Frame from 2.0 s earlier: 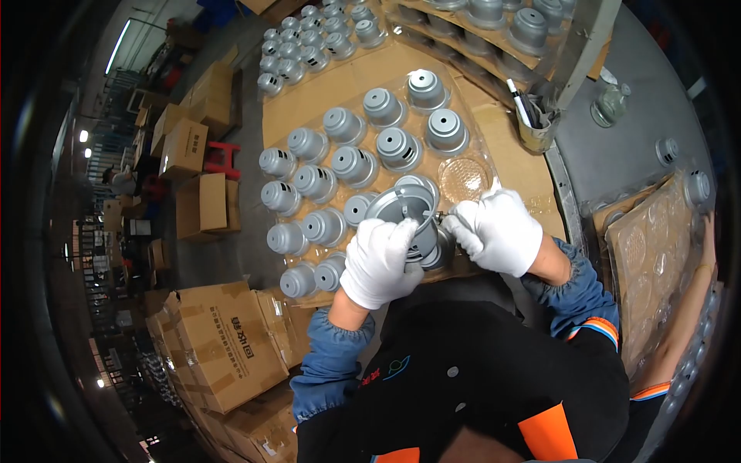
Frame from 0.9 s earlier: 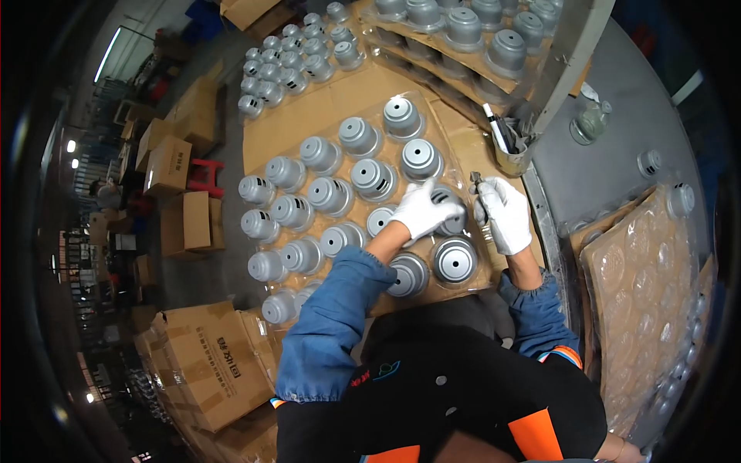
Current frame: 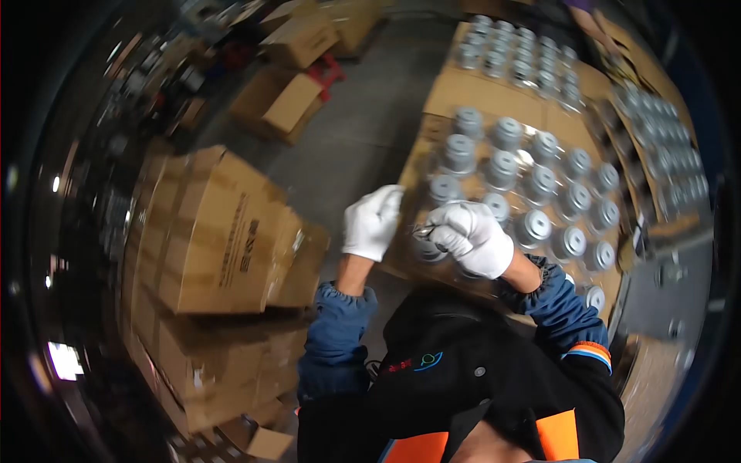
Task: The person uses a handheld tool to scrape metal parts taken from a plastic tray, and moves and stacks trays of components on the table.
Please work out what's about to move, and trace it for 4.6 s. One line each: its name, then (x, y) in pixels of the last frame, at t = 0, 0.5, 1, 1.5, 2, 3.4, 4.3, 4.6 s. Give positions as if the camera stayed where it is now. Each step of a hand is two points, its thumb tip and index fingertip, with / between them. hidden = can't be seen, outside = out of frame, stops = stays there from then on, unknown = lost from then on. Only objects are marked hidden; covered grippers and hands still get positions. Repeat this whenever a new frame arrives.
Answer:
small metal deburring tool: (423, 231) (302, 198) (329, 189) (475, 170) (519, 160) (558, 226) (546, 222) (505, 189)
silver metal cup housing: (459, 153) (459, 153) (459, 153) (462, 154) (458, 157) (499, 247) (492, 236) (476, 254)
left hand: (384, 204)/(391, 194) (281, 229)/(275, 216) (310, 193)/(307, 179) (461, 163)/(467, 127) (469, 175)/(449, 125) (500, 270)/(522, 211) (493, 258)/(514, 215) (479, 269)/(490, 210)
right hand: (430, 234)/(429, 226) (305, 193)/(306, 199) (340, 181)/(345, 189) (481, 173)/(472, 184) (517, 170)/(515, 163) (564, 240)/(570, 222) (559, 214)/(547, 240) (513, 199)/(510, 193)

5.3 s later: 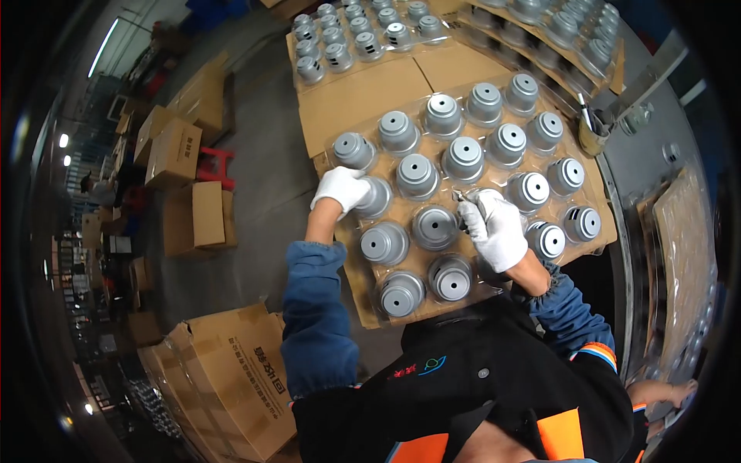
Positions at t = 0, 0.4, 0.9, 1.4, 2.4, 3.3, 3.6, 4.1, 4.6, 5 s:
small metal deburring tool: (460, 197) (491, 184) (518, 162) (550, 170) (568, 237) (569, 184) (563, 179) (554, 171) (570, 156) (554, 167)
silver metal cup housing: (416, 176) (423, 174) (475, 227) (508, 256) (542, 258) (524, 253) (534, 262) (428, 175) (422, 173) (422, 173)
silver metal cup housing: (463, 159) (463, 159) (463, 159) (463, 159) (463, 159) (463, 159) (463, 159) (463, 159) (470, 156) (513, 198)
left hand: (365, 188)/(360, 171) (425, 191)/(419, 152) (501, 259)/(450, 206) (524, 288)/(491, 227) (529, 286)/(546, 233) (516, 278)/(513, 226) (522, 279)/(519, 229) (414, 174)/(401, 157) (483, 169)/(470, 133) (542, 209)/(497, 179)
right hand: (463, 206)/(467, 208) (491, 193)/(491, 193) (517, 173)/(504, 176) (548, 185)/(535, 178) (583, 244)/(582, 230) (572, 203)/(562, 206) (546, 191)/(541, 185) (556, 180)/(557, 179) (572, 164)/(569, 162) (559, 168)/(548, 167)

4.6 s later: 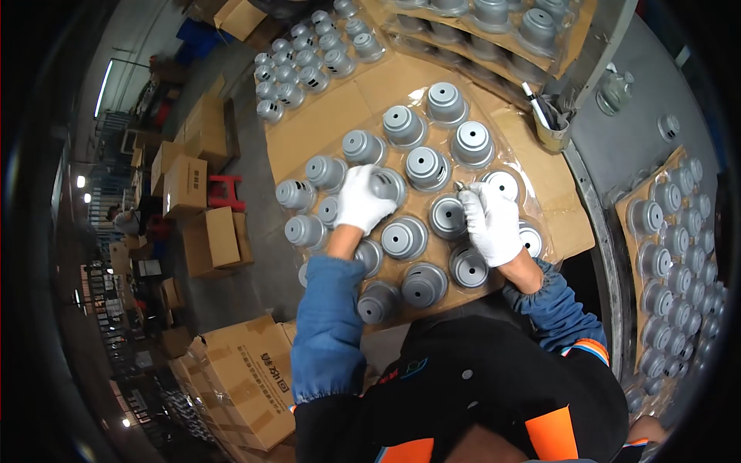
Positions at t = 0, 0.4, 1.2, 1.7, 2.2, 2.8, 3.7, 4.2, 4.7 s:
small metal deburring tool: (461, 186) (420, 211) (410, 278) (410, 287) (409, 279) (426, 229) (490, 185) (494, 166) (468, 188)
silver metal cup housing: (384, 189) (390, 244) (397, 297) (398, 296) (385, 286) (400, 291) (387, 191) stops
silver metal cup housing: (426, 168) (426, 168) (426, 168) (426, 168) (426, 168) (426, 168) (426, 168) (418, 182) (456, 255)
left hand: (390, 203)/(374, 169) (391, 263)/(363, 230) (406, 315)/(370, 277) (403, 319)/(382, 287) (394, 312)/(380, 286) (408, 316)/(376, 269) (397, 176)/(384, 153) (435, 201)/(397, 168) (469, 278)/(432, 207)
right hand: (459, 197)/(463, 192) (421, 213)/(416, 211) (420, 284)/(428, 270) (432, 293)/(430, 280) (418, 292)/(431, 283) (419, 245)/(422, 239) (488, 192)/(492, 192) (491, 171)/(492, 168) (467, 194)/(463, 193)

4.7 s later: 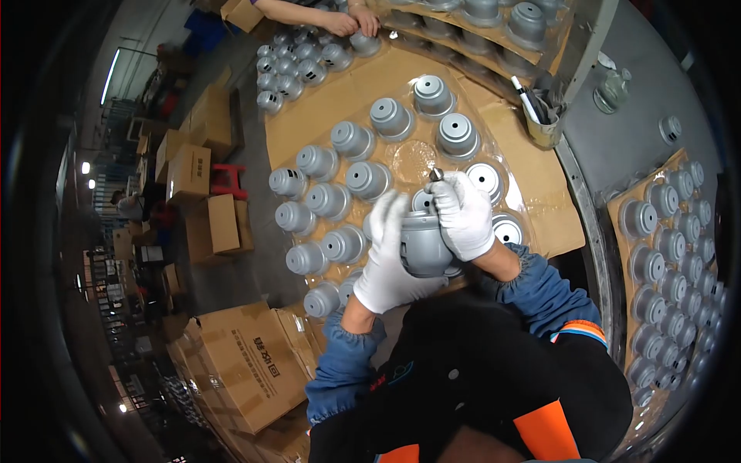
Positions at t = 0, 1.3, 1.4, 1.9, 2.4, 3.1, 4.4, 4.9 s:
small metal deburring tool: (437, 176) (425, 223) (426, 222) (431, 222) (463, 162) (502, 145) (491, 149) (475, 187)
silver metal cup housing: (425, 242) (410, 243) (411, 242) (398, 226) (421, 239) (408, 158) stops
silver metal cup housing: (457, 135) (457, 135) (457, 135) (457, 135) (457, 135) (457, 135) (439, 191) (431, 246)
left hand: (439, 267)/(399, 194) (414, 261)/(409, 218) (413, 263)/(410, 218) (405, 258)/(415, 218) (424, 256)/(411, 207) (416, 158)/(402, 135) (447, 214)/(424, 183) (442, 276)/(399, 207)
right hand: (434, 181)/(433, 181) (445, 234)/(445, 223) (445, 234)/(445, 221) (435, 231)/(450, 235) (460, 170)/(459, 183) (498, 151)/(505, 159) (487, 159)/(475, 156) (470, 193)/(455, 191)

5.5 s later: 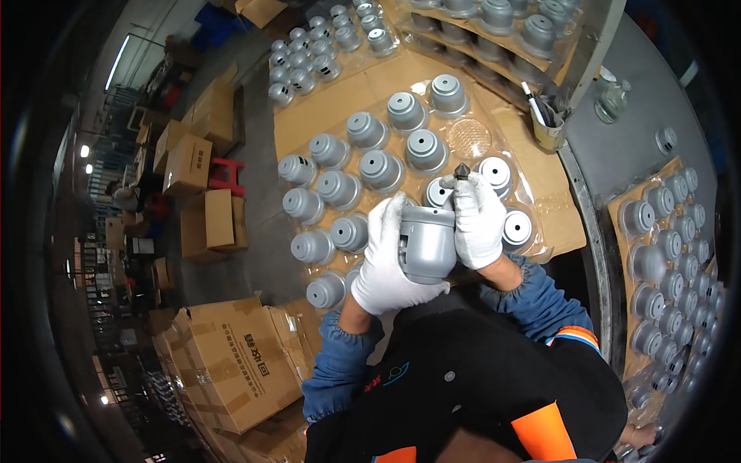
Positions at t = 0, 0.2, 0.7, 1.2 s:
small metal deburring tool: (462, 174) (462, 178) (467, 165) (487, 164)
silver metal cup housing: (427, 243) (425, 247) (434, 242) (442, 224)
left hand: (446, 287)/(400, 196) (440, 284)/(398, 197) (445, 271)/(413, 191) (445, 250)/(434, 188)
right hand: (455, 182)/(446, 180) (455, 186)/(444, 184) (464, 175)/(448, 175) (485, 174)/(483, 155)

